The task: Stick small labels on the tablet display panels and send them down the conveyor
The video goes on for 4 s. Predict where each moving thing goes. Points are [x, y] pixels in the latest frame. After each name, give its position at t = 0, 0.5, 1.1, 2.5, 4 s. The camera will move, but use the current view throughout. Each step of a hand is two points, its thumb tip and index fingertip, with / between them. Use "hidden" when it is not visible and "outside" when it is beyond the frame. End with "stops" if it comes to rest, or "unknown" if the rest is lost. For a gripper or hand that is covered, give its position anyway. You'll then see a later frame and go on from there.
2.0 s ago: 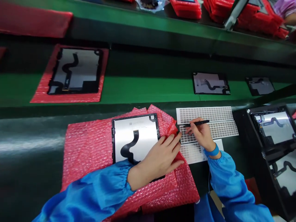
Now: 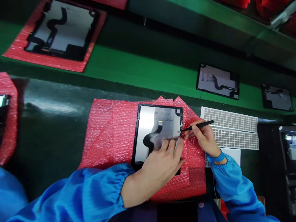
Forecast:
black tweezers: [198, 126] [198, 126] [198, 126] [235, 165] [157, 118]
left hand: [180, 156]/[181, 138] [180, 157]/[180, 138] [180, 157]/[181, 136] [205, 193]/[211, 169] [165, 165]/[172, 140]
right hand: [192, 126]/[191, 126] [192, 126]/[191, 126] [192, 125]/[191, 126] [229, 165]/[225, 162] [146, 117]/[151, 119]

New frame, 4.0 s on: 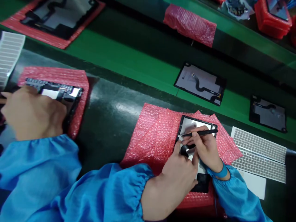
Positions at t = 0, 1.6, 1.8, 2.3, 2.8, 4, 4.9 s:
tablet display panel: [197, 151] [251, 186] [245, 127] outside stops
tablet display panel: [200, 84] [200, 84] [200, 84] [181, 73] hidden [181, 150] [181, 150]
black tweezers: [199, 133] [236, 154] [244, 156] [240, 152] [241, 151] [256, 134] [255, 130]
pink bubble wrap bag: [197, 159] [199, 163] [204, 126] [219, 92] stops
left hand: [194, 178]/[201, 153] [204, 129]/[197, 118] [210, 98]/[203, 84] [188, 51]/[182, 45] unknown
right hand: [192, 131]/[191, 132] [236, 151]/[229, 148] [242, 152]/[236, 150] [240, 149]/[232, 147] [242, 148]/[234, 146] [252, 130]/[247, 131] [252, 127]/[245, 128]

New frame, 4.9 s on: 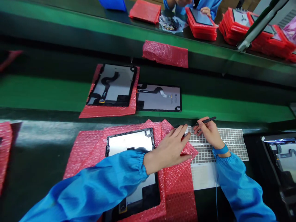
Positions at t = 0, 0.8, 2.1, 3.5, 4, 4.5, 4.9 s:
tablet display panel: [159, 98] [159, 98] [159, 98] hidden hidden [49, 189] [50, 187]
black tweezers: [204, 122] [169, 142] [183, 140] [221, 162] stops
left hand: [192, 155]/[190, 132] [156, 177]/[156, 159] [153, 164]/[154, 149] unknown
right hand: [199, 120]/[199, 122] [162, 143]/[164, 143] [177, 139]/[178, 139] [216, 162]/[214, 160] stops

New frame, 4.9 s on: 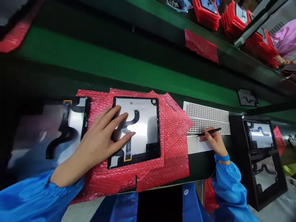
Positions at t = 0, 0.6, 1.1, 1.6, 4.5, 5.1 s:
tablet display panel: [49, 137] [49, 137] [49, 137] [49, 137] hidden [149, 140]
black tweezers: [209, 132] [209, 129] [134, 106] [135, 108] [218, 122] [213, 122]
small label sticker: hidden [197, 135] [113, 116] [115, 118] hidden hidden
left hand: [132, 132]/[130, 114] [125, 132]/[129, 118] [117, 128]/[114, 115] [116, 129]/[112, 116] unknown
right hand: [205, 131]/[204, 132] [206, 125]/[206, 130] [122, 104]/[129, 109] [123, 108]/[128, 111] [214, 117]/[212, 119] [210, 119]/[207, 120]

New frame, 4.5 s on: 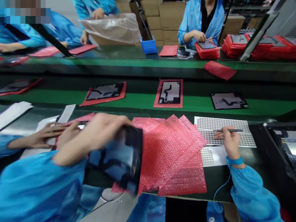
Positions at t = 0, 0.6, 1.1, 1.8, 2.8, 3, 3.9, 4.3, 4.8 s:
tablet display panel: hidden [168, 150] [168, 151] [165, 146] [165, 143] stops
black tweezers: [230, 131] [224, 131] [212, 133] [190, 119] [210, 128] [207, 129] [189, 127] [189, 129] [188, 129]
pink bubble wrap bag: [162, 151] [162, 151] [167, 153] [162, 150] [161, 145] stops
right hand: [223, 126]/[224, 129] [219, 128]/[219, 131] [207, 132]/[205, 130] [186, 121]/[185, 117] [205, 127]/[204, 129] [201, 128]/[202, 129] [185, 126]/[186, 129] [185, 129]/[185, 132] [184, 128]/[184, 131]

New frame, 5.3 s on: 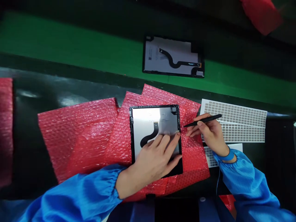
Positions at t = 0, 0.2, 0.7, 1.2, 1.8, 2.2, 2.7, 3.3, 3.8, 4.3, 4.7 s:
tablet display panel: [155, 139] [155, 139] [155, 139] [155, 139] [155, 139] [155, 139] [155, 139] [155, 139] [155, 139] [157, 146] [168, 126]
black tweezers: [203, 121] [233, 138] [234, 148] [236, 146] [240, 144] [158, 126] [152, 122] [154, 119] [150, 121] [193, 129] [222, 133]
pink bubble wrap bag: [146, 142] [146, 142] [146, 142] [146, 142] [146, 142] [146, 142] [146, 142] [146, 142] [154, 150] [153, 154] [164, 138]
small label sticker: hidden hidden hidden hidden [218, 148] [135, 136] [131, 130] hidden hidden hidden hidden
left hand: [178, 152]/[178, 133] [179, 151]/[178, 131] [203, 185]/[205, 160] [203, 186]/[205, 159] [202, 195]/[207, 165] [167, 168]/[163, 138] [164, 170]/[162, 142] [159, 167]/[156, 144] [129, 135]/[130, 133] [125, 132]/[121, 136] [152, 103]/[135, 92]
right hand: [198, 122]/[195, 122] [223, 138]/[220, 136] [226, 148]/[223, 147] [230, 145]/[226, 145] [233, 141]/[231, 142] [147, 127]/[153, 126] [140, 123]/[146, 122] [141, 121]/[147, 120] [139, 125]/[143, 121] [185, 131]/[181, 125] [217, 131]/[213, 127]

